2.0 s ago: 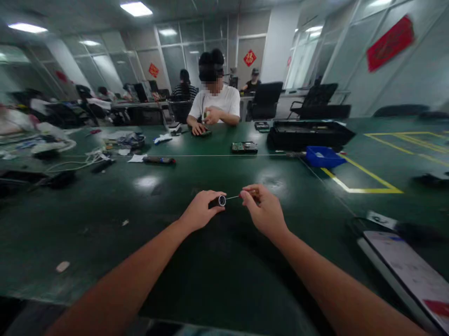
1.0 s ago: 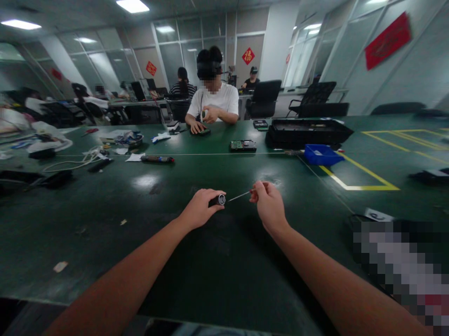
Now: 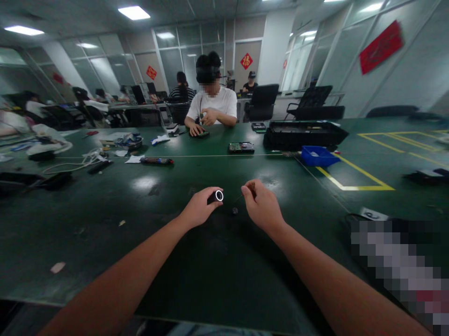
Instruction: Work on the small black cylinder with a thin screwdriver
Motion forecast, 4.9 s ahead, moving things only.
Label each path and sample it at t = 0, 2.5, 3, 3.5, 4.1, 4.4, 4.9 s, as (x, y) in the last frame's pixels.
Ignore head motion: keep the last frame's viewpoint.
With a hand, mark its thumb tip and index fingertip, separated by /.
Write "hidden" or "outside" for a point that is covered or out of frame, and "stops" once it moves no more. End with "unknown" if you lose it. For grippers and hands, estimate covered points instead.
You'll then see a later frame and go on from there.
small black cylinder with silver rim: hidden hidden hidden (60, 191) (181, 179) (219, 201) (211, 196)

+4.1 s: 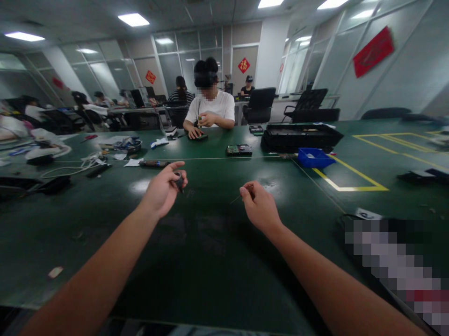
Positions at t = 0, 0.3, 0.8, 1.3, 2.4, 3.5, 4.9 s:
small black cylinder with silver rim: (179, 182) (217, 203) (209, 198) (211, 199) (211, 201) (211, 201) (209, 195)
left hand: (179, 178)/(183, 165) (218, 208)/(226, 197) (213, 204)/(217, 191) (215, 205)/(219, 193) (215, 206)/(219, 194) (215, 206)/(219, 194) (216, 200)/(216, 188)
right hand: (242, 188)/(242, 191) (240, 189)/(240, 192) (241, 186)/(240, 189) (237, 189)/(237, 195) (234, 193)/(232, 195) (232, 198)/(229, 194) (252, 181)/(249, 185)

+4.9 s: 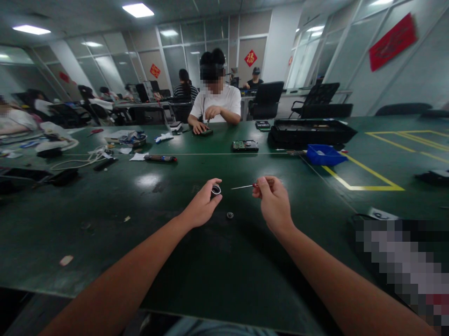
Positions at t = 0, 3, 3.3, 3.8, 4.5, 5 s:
small black cylinder with silver rim: hidden hidden (90, 191) (176, 183) (225, 197) (223, 196)
thin red-handled screwdriver: (253, 186) (247, 193) (247, 193) (250, 193) (253, 205) (250, 193)
right hand: (260, 178)/(257, 181) (249, 184)/(247, 190) (249, 184)/(248, 190) (252, 183)/(251, 191) (251, 187)/(253, 196) (254, 184)/(253, 188)

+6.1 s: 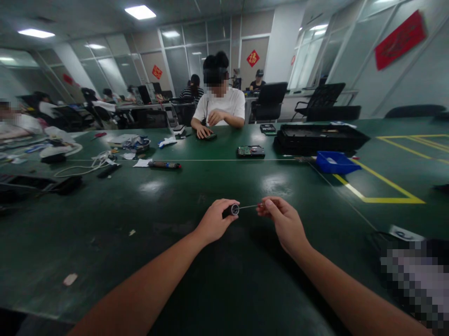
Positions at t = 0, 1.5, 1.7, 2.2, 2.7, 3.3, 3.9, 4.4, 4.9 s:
small black cylinder with silver rim: (231, 211) (231, 210) (231, 210) (230, 209) (230, 208) (231, 210) (231, 214) (228, 205) (220, 203)
small dark metal insert: hidden hidden hidden hidden hidden hidden (237, 215) (248, 221) hidden
left hand: (236, 216)/(240, 204) (236, 215)/(240, 202) (236, 215)/(240, 202) (236, 215)/(238, 201) (236, 214)/(239, 201) (236, 216)/(240, 204) (236, 221)/(241, 208) (236, 211)/(235, 197) (251, 230)/(253, 220)
right hand: (265, 199)/(262, 201) (263, 200)/(262, 203) (261, 201)/(265, 214) (258, 208)/(255, 204) (262, 204)/(262, 200) (273, 195)/(268, 199) (261, 204)/(260, 205) (266, 201)/(264, 203) (268, 199)/(266, 201)

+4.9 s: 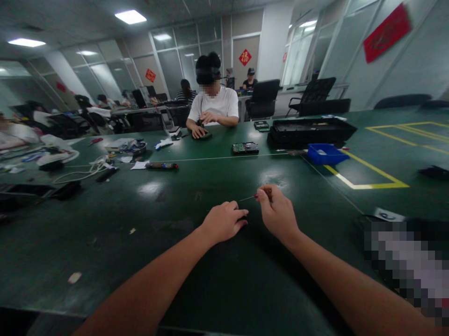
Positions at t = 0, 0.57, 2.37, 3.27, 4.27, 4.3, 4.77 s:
small black cylinder with silver rim: hidden hidden (63, 214) (199, 189) (224, 203) stops
left hand: (246, 221)/(248, 212) (212, 185)/(215, 186) (67, 207)/(64, 204) (201, 184)/(202, 171) (228, 208)/(232, 197) stops

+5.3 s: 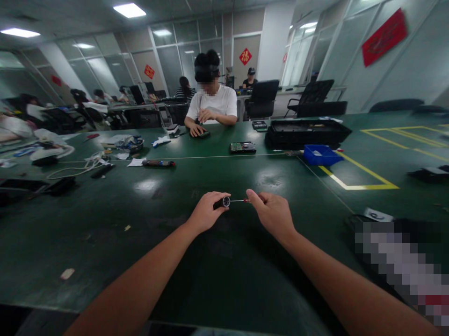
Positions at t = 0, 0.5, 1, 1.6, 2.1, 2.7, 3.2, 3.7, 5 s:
small black cylinder with silver rim: (222, 202) (219, 199) (222, 203) (221, 200) (222, 203) (222, 201) (222, 202) (222, 202) (220, 185)
thin red-handled screwdriver: (246, 201) (244, 198) (246, 202) (245, 196) (252, 197) (248, 195) (245, 198) (246, 196) (258, 193)
left hand: (227, 207)/(231, 195) (224, 205)/(228, 192) (227, 208)/(231, 196) (226, 206)/(229, 194) (225, 207)/(231, 196) (227, 207)/(230, 195) (228, 207)/(231, 195) (227, 207)/(231, 195) (228, 186)/(228, 185)
right hand: (249, 190)/(258, 211) (244, 199)/(242, 200) (250, 194)/(243, 188) (248, 194)/(248, 192) (256, 185)/(254, 192) (253, 188)/(250, 192) (246, 193)/(248, 198) (250, 192)/(249, 190) (267, 184)/(262, 188)

